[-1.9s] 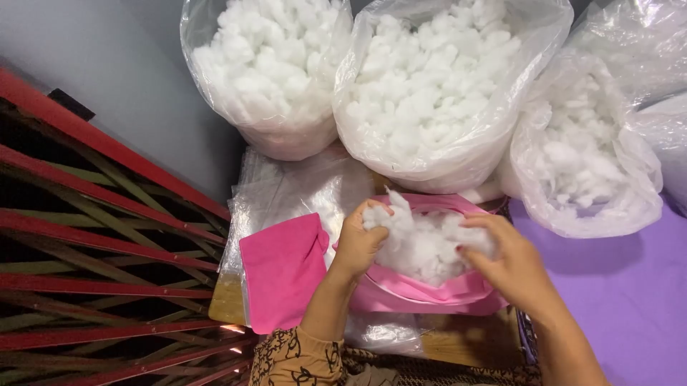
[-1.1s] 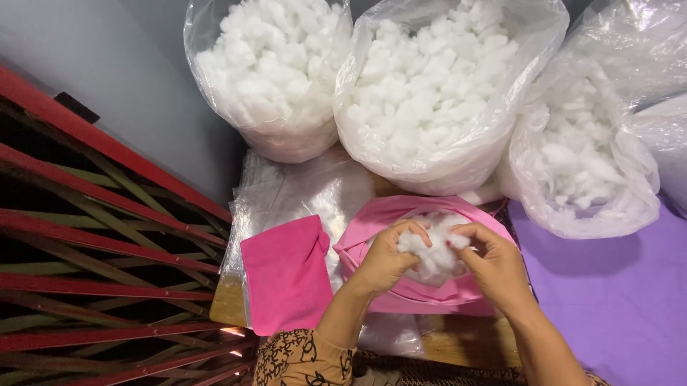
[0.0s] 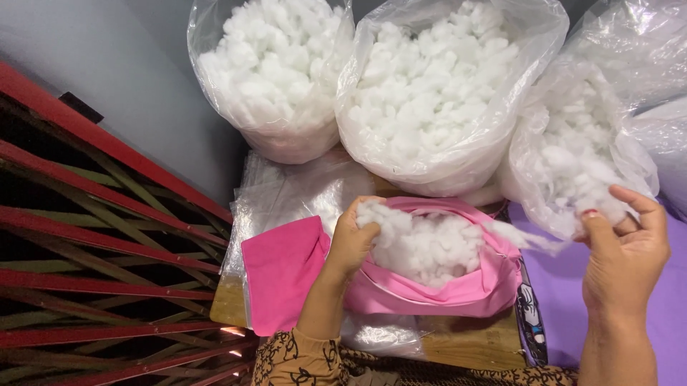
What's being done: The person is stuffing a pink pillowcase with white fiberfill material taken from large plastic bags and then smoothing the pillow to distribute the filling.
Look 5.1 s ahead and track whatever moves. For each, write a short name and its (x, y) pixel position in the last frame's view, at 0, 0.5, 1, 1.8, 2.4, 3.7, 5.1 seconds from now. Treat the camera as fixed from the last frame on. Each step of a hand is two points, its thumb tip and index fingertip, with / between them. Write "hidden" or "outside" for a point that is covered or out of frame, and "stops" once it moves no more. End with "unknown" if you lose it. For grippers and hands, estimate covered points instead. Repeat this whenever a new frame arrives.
clump of white fiberfill: (422, 242) (425, 241) (407, 235) (427, 240) (420, 239) (434, 238) (430, 242)
left hand: (374, 232)/(386, 205) (380, 232)/(385, 204) (386, 234)/(389, 205) (379, 230)/(381, 198) (413, 237)/(404, 216) (399, 231)/(405, 213) (397, 220)/(398, 213)
right hand: (587, 211)/(615, 192) (482, 236)/(484, 214) (410, 273)/(415, 243) (496, 235)/(488, 218) (440, 250)/(440, 216) (472, 235)/(478, 209) (482, 233)/(480, 222)

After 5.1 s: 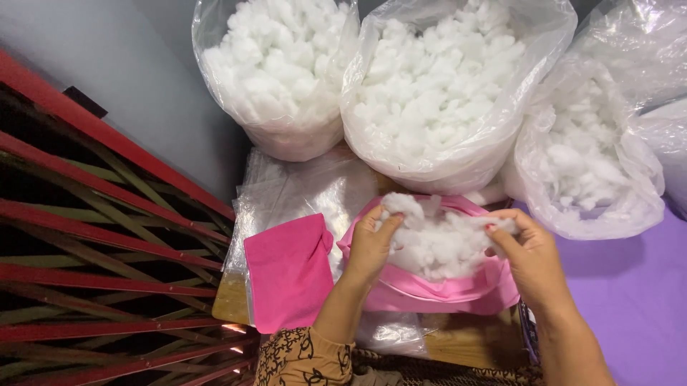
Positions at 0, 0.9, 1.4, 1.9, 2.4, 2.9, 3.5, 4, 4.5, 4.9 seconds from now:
clump of white fiberfill: (436, 238) (409, 241) (435, 238) (432, 238) (434, 241) (428, 240) (434, 243) (437, 244) (433, 243) (425, 243)
left hand: (403, 216)/(403, 209) (380, 232)/(379, 199) (432, 238)/(421, 224) (433, 247)/(422, 225) (438, 258)/(435, 239) (394, 218)/(387, 213) (407, 238)/(409, 227) (426, 243)/(426, 228) (385, 217)/(389, 207) (411, 284)/(409, 252)
right hand: (489, 230)/(486, 219) (404, 281)/(405, 253) (434, 259)/(436, 227) (439, 257)/(433, 236) (436, 261)/(430, 238) (464, 232)/(460, 208) (458, 240)/(452, 216) (458, 245)/(456, 229) (497, 221)/(503, 212) (433, 287)/(426, 253)

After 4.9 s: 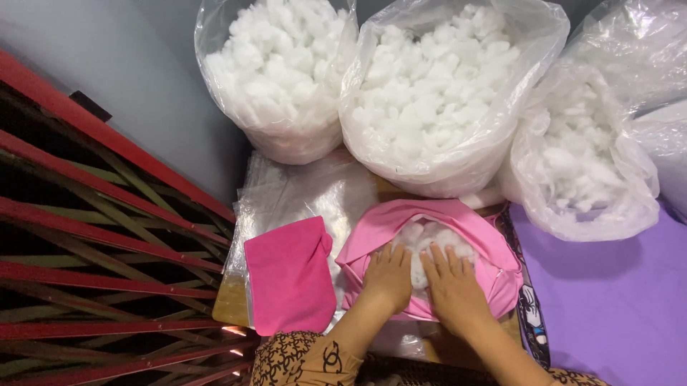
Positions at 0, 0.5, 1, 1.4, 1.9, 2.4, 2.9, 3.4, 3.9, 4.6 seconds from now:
handful of white fiberfill: hidden hidden hidden hidden (569, 162) (578, 168) (581, 159) (582, 167) (614, 157) (565, 174)
left hand: (409, 287)/(407, 255) (431, 253)/(417, 237) (406, 243)/(407, 219) (410, 258)/(410, 231) (557, 186)/(575, 157) (562, 162)/(574, 154) (566, 146)/(585, 127) (561, 152)/(566, 155) (613, 122)/(606, 125) (555, 191)/(550, 185)
right hand: (431, 290)/(424, 256) (422, 253)/(420, 229) (436, 240)/(439, 218) (416, 260)/(419, 235) (569, 184)/(581, 152) (587, 176)/(586, 155) (584, 171)/(590, 156) (593, 176)/(592, 167) (608, 155)/(616, 141) (568, 206)/(563, 193)

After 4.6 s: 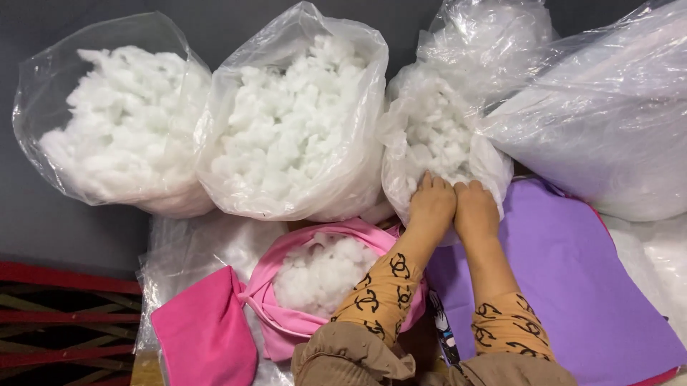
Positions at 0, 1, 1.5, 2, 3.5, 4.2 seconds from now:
handful of white fiberfill: (452, 174) (313, 271) (332, 273) (317, 273) (299, 278) (314, 280)
left hand: (447, 191)/(443, 186) (306, 269)/(307, 255) (313, 278)/(315, 264) (307, 286)/(310, 267) (273, 290)/(273, 254) (288, 269)/(286, 253)
right hand: (462, 203)/(457, 191) (304, 307)/(299, 269) (390, 266)/(378, 253) (333, 289)/(315, 251) (330, 301)/(314, 279) (353, 258)/(350, 239)

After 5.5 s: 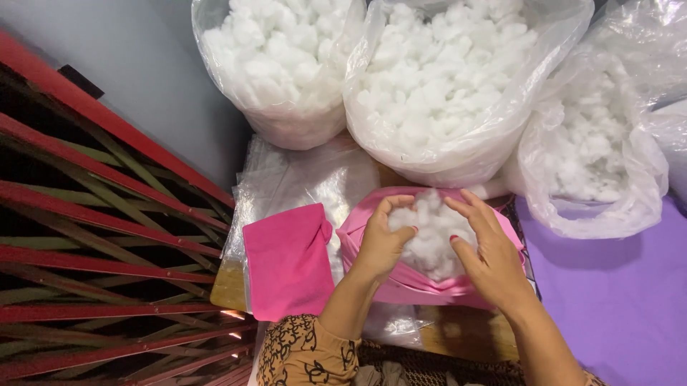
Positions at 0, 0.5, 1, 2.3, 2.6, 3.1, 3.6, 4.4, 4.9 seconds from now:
handful of white fiberfill: (429, 229) (428, 231) (430, 233) (430, 232) (439, 231) (423, 244) (433, 240) (433, 240) hidden
left hand: (414, 232)/(412, 199) (415, 231)/(413, 197) (417, 243)/(421, 205) (417, 238)/(418, 201) (406, 208)/(420, 196) (388, 253)/(389, 233) (421, 219)/(413, 193) (365, 222)/(365, 208) (333, 219)/(333, 221)
right hand: (454, 242)/(446, 202) (418, 262)/(420, 225) (438, 246)/(443, 214) (430, 253)/(422, 236) (457, 227)/(454, 209) (451, 262)/(457, 233) (450, 213)/(449, 191) (503, 235)/(502, 209) (546, 229)/(536, 222)

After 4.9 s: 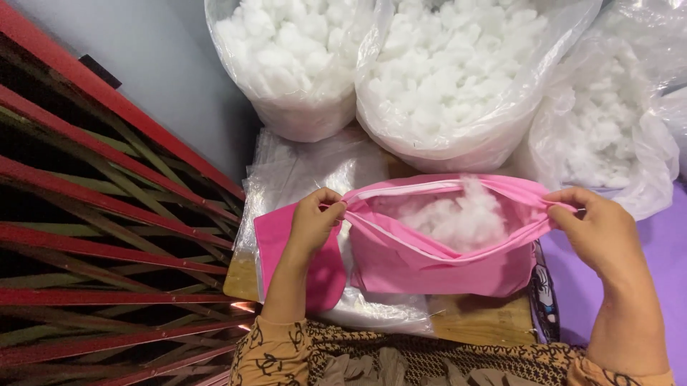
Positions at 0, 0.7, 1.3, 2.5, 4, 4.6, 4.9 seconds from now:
light pink pillowcase: (443, 238) (439, 240) (439, 239) (444, 245) (453, 286) (459, 272) (465, 275)
left hand: (343, 207)/(342, 209) (340, 230)/(337, 229) (428, 225)/(421, 195) (405, 230)/(394, 198) outside (463, 263)/(461, 235) (464, 241)/(466, 234)
right hand: (554, 212)/(544, 206) (508, 205)/(515, 185) (443, 221)/(436, 199) (449, 228)/(445, 201) (591, 242)/(588, 239) (558, 238)/(557, 239) (587, 241)/(587, 243)

